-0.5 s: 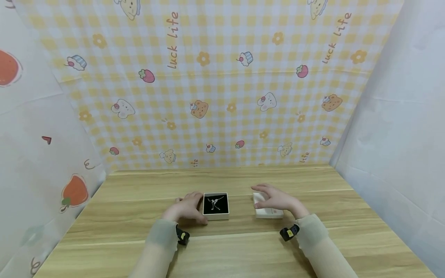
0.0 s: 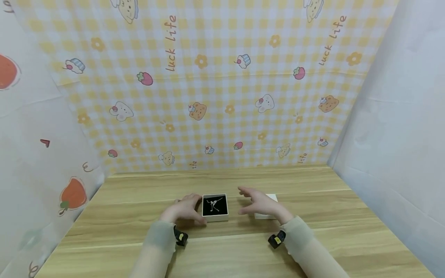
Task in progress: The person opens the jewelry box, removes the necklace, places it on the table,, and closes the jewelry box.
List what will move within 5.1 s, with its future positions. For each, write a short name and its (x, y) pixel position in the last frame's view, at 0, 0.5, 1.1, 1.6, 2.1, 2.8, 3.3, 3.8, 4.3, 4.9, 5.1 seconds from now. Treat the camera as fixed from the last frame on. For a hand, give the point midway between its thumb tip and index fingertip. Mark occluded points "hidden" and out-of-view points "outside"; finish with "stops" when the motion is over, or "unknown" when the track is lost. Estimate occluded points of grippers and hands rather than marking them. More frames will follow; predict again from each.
left hand: (202, 211) (201, 211) (202, 212) (200, 209) (198, 197) (206, 199) (205, 202) stops
right hand: (236, 200) (225, 203) (220, 204) stops

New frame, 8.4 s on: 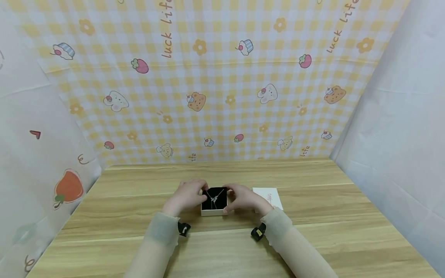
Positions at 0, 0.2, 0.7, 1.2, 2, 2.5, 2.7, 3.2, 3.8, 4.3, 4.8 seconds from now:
left hand: (204, 195) (204, 194) (203, 193) (204, 190) (203, 200) (204, 202) (205, 203) (204, 205) (203, 205) (205, 202) (207, 201)

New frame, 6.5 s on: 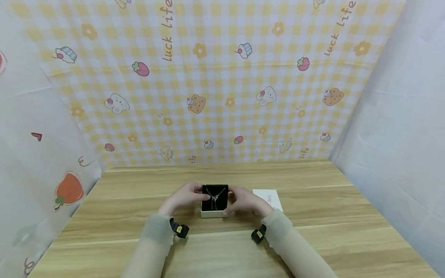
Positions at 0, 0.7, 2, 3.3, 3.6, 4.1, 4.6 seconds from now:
black foam necklace insert: (215, 198) (214, 196) (216, 187) stops
silver pendant necklace: (215, 198) (214, 196) (216, 187) stops
left hand: (206, 198) (207, 195) (206, 188) (206, 182) stops
right hand: (219, 204) (218, 204) (218, 205) (225, 190) (216, 193) (211, 186) (212, 175)

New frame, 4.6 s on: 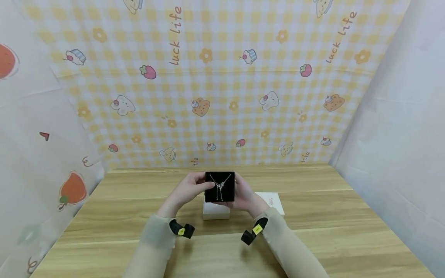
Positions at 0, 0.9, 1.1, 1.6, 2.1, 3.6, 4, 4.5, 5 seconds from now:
black foam necklace insert: (220, 187) (223, 192) (223, 193) (225, 198) (227, 201) stops
silver pendant necklace: (220, 185) (224, 191) (224, 192) (226, 197) stops
left hand: (212, 184) (216, 190) (216, 191) (219, 194) (221, 198) stops
right hand: (216, 176) (219, 171) (220, 172) (220, 174) (222, 175) (224, 175) (224, 174) (225, 173) (225, 169)

